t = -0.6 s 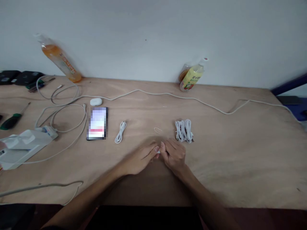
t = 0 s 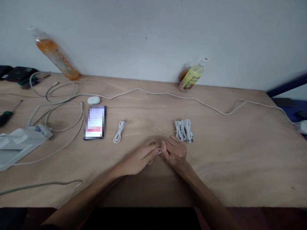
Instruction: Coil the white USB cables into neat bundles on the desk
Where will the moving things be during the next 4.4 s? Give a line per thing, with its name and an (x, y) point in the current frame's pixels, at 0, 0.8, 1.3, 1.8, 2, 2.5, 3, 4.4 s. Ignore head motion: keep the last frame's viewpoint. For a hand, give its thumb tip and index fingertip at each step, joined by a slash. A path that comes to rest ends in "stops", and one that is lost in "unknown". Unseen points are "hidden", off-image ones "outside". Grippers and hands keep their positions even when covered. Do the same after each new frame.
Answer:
white USB cable: (159, 151) (154, 150) (156, 147) (156, 146) (157, 147) (148, 131) (147, 131) (153, 136)
thin white twist tie: (157, 130) (157, 130) (157, 130) (157, 130) (157, 130) (157, 130) (157, 129) (149, 138)
left hand: (162, 148)/(156, 158) (162, 144)/(156, 150) (163, 144)/(156, 152) unknown
right hand: (162, 140)/(162, 153) (157, 139)/(158, 147) (157, 137)/(155, 145) (156, 137)/(156, 146) (156, 137)/(156, 147) (158, 129)/(158, 131) (160, 131)/(158, 134) (156, 139)/(152, 141)

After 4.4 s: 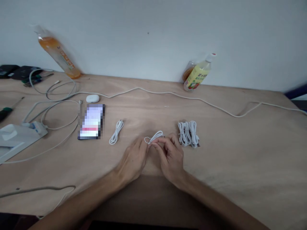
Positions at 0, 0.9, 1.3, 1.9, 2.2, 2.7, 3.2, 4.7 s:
left hand: (148, 145)/(150, 148) (149, 140)/(149, 149) (150, 136)/(148, 147) (151, 137)/(144, 148) (153, 138)/(145, 146) (154, 136)/(146, 148) (154, 136)/(148, 149) (152, 136)/(153, 139)

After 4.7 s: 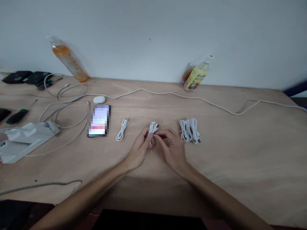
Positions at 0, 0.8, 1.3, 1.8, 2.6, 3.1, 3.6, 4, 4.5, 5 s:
white USB cable: (152, 132) (155, 133) (156, 135) (156, 134) (156, 134) (157, 135) (157, 140) (160, 137) stops
left hand: (156, 131)/(157, 134) (159, 132)/(160, 137) (160, 133)/(160, 136) (163, 137)/(159, 134) (162, 137)/(159, 132) (163, 140)/(161, 136) (157, 139)/(162, 140) (156, 131)/(157, 132) (162, 133)/(162, 139) (162, 136)/(163, 136)
right hand: (156, 135)/(153, 137) (159, 136)/(154, 139) (161, 135)/(155, 141) (161, 135)/(157, 140) (160, 134)/(162, 142) (160, 136)/(163, 142) (161, 133)/(163, 141) (166, 136)/(163, 141) (163, 139)/(159, 143) (162, 137)/(161, 144)

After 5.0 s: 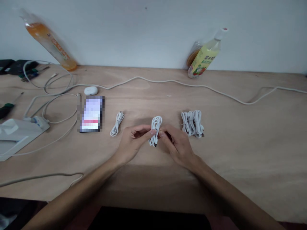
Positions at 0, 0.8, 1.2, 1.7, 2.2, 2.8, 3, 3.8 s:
white USB cable: (155, 131) (157, 129) (153, 127) (155, 129) (156, 135) (154, 138) (154, 136) (154, 134)
left hand: (160, 132)/(161, 131) (157, 132)/(159, 130) (158, 128)/(157, 128) (155, 125)/(158, 130) (156, 131)/(162, 128) (157, 135)/(161, 133) (156, 132)/(159, 133) (156, 130)/(158, 131)
right hand: (159, 133)/(159, 140) (157, 128)/(162, 138) (159, 130)/(158, 132) (158, 128)/(160, 133) (159, 132)/(162, 137) (157, 134)/(160, 139) (159, 132)/(158, 137) (163, 132)/(160, 131)

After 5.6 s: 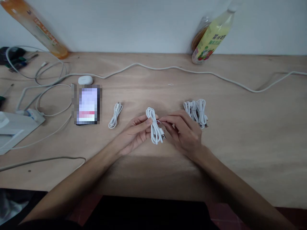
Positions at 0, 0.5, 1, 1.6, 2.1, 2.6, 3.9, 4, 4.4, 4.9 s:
right hand: (164, 121)/(157, 122) (164, 122)/(158, 122) (164, 121)/(159, 124) (156, 121)/(158, 123) (157, 121)/(159, 125) (158, 124)/(163, 128) (159, 123)/(156, 122) (159, 124)/(156, 123) (159, 127)/(157, 126) (159, 128)/(157, 126)

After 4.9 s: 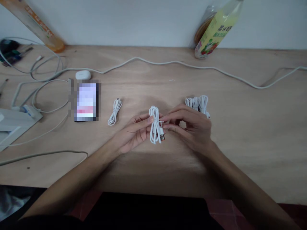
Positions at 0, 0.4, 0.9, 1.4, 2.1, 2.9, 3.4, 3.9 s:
left hand: (159, 118)/(162, 120) (159, 118)/(163, 119) (161, 122)/(163, 119) (164, 126)/(161, 117) (166, 126)/(161, 118) (162, 123)/(160, 118) stops
right hand: (160, 126)/(158, 123) (161, 125)/(157, 125) (161, 126)/(157, 125) (159, 125)/(160, 126) (160, 120)/(163, 127) (160, 124)/(155, 124) stops

